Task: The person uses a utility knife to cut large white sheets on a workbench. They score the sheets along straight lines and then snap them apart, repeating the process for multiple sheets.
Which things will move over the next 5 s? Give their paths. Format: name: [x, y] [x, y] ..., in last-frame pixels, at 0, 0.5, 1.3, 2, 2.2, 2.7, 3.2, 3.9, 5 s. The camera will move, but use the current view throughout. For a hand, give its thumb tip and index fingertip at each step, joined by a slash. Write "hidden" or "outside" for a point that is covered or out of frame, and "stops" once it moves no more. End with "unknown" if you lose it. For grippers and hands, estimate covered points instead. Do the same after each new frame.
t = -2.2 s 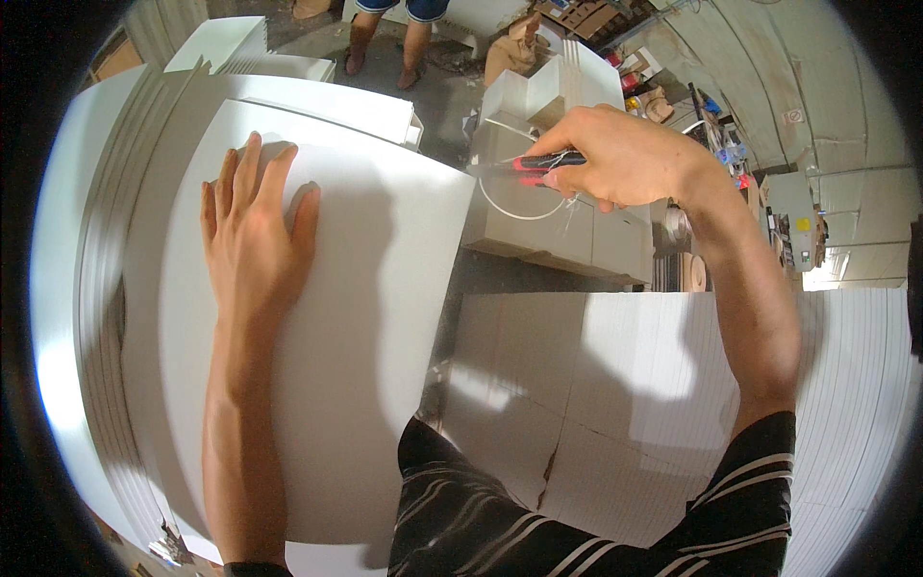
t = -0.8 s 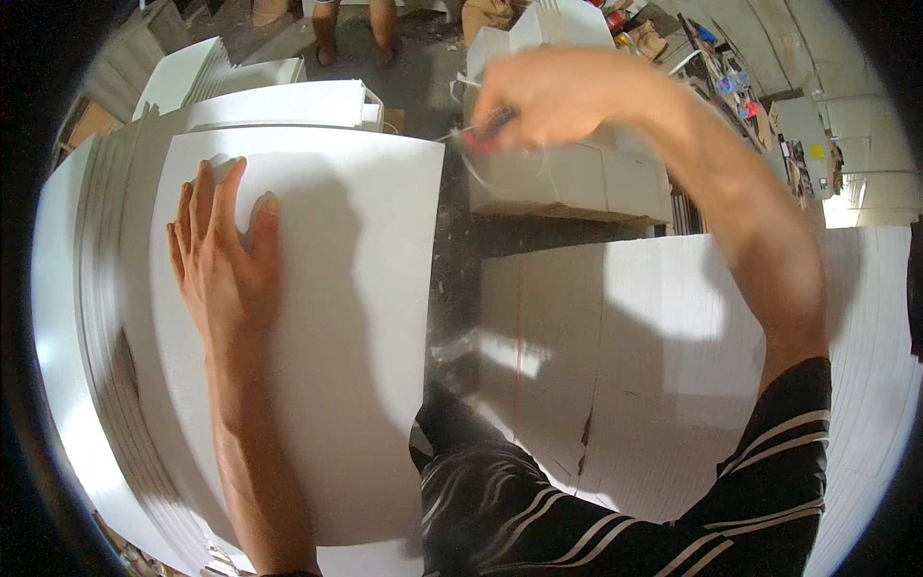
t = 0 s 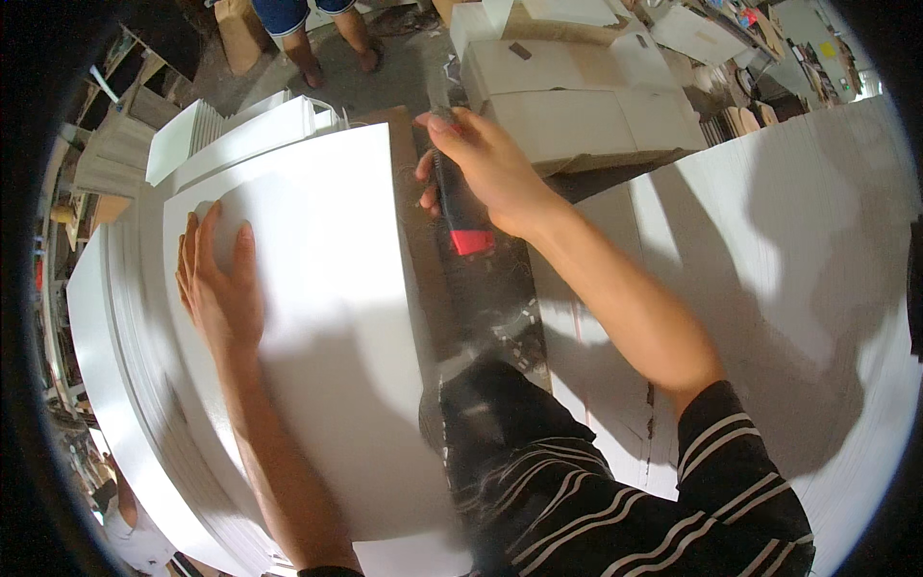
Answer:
red and black utility knife: [459, 195] [414, 125] [461, 245] [409, 125] [413, 166] [464, 391] [481, 424] [455, 355] [507, 551]
white panel with curved notch: [310, 332] [309, 332] [307, 332] [308, 330] [312, 334] [312, 328] [318, 328] [328, 340] [307, 339]
left hand: [242, 229]/[213, 204] [243, 228]/[215, 203] [243, 226]/[215, 201] [241, 223]/[213, 200] [241, 222]/[213, 198] [247, 215]/[216, 188] [269, 191]/[234, 152] [270, 185]/[234, 160] [260, 165]/[230, 135]
right hand: [424, 131]/[417, 128] [405, 137]/[379, 106] [412, 260]/[380, 248] [397, 129]/[385, 101] [406, 188]/[384, 158] [435, 399]/[404, 387] [444, 441]/[406, 437] [448, 362]/[422, 340] [479, 568]/[454, 573]

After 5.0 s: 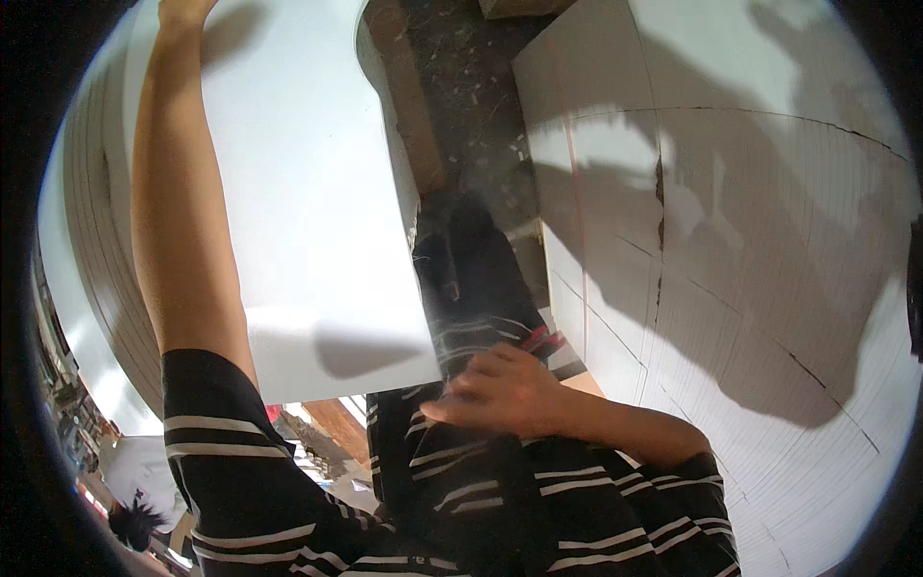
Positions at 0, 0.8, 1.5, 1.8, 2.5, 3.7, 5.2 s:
red and black utility knife: [498, 366] [415, 178] [545, 329] [545, 310] [454, 127] [484, 308] [500, 385]
white panel with curved notch: [267, 108] [255, 111] [293, 140] [281, 147] hidden [246, 137] [267, 145]
right hand: [458, 401]/[419, 399] [399, 195]/[353, 172] [535, 325]/[524, 298] [549, 283]/[542, 265] [428, 165]/[438, 83] [463, 315]/[468, 290] [486, 396]/[506, 379]

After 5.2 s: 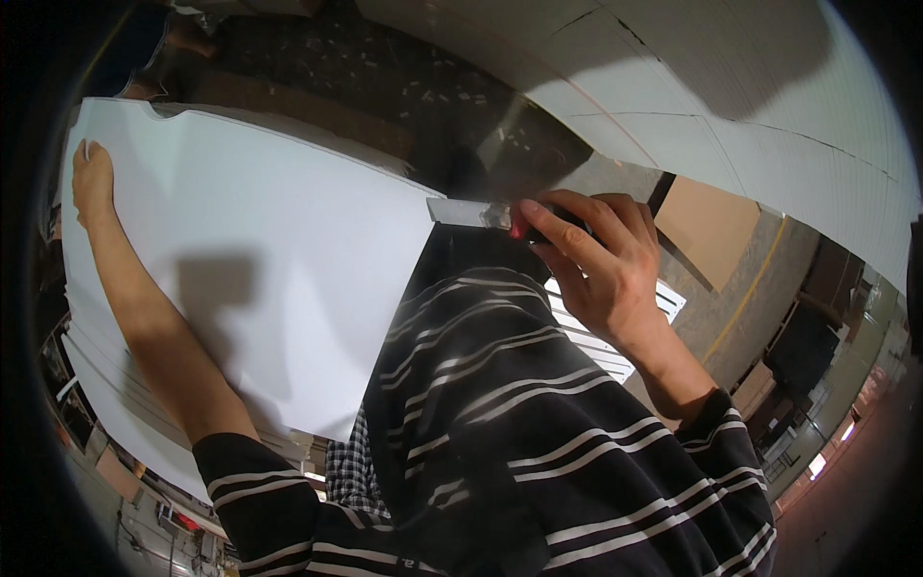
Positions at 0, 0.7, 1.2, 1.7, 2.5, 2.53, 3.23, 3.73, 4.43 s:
red and black utility knife: [537, 219] [535, 199] [503, 176] [410, 122] [348, 108] [349, 107] [250, 71] [234, 59] [167, 81]
white panel with curved notch: [245, 245] [247, 242] [253, 241] [253, 233] [255, 229] [256, 228] [222, 215] [220, 202] [200, 203]
left hand: [93, 144]/[82, 142] [109, 132]/[100, 113] [112, 133]/[101, 112] [117, 128]/[105, 105] [88, 145]/[79, 135] [88, 145]/[78, 136] unknown
right hand: [541, 244]/[529, 205] [540, 220]/[526, 185] [512, 197]/[494, 163] [449, 133]/[395, 107] [394, 117]/[345, 92] [397, 111]/[344, 90] [269, 82]/[238, 68] [261, 56]/[219, 52] [175, 87]/[159, 80]

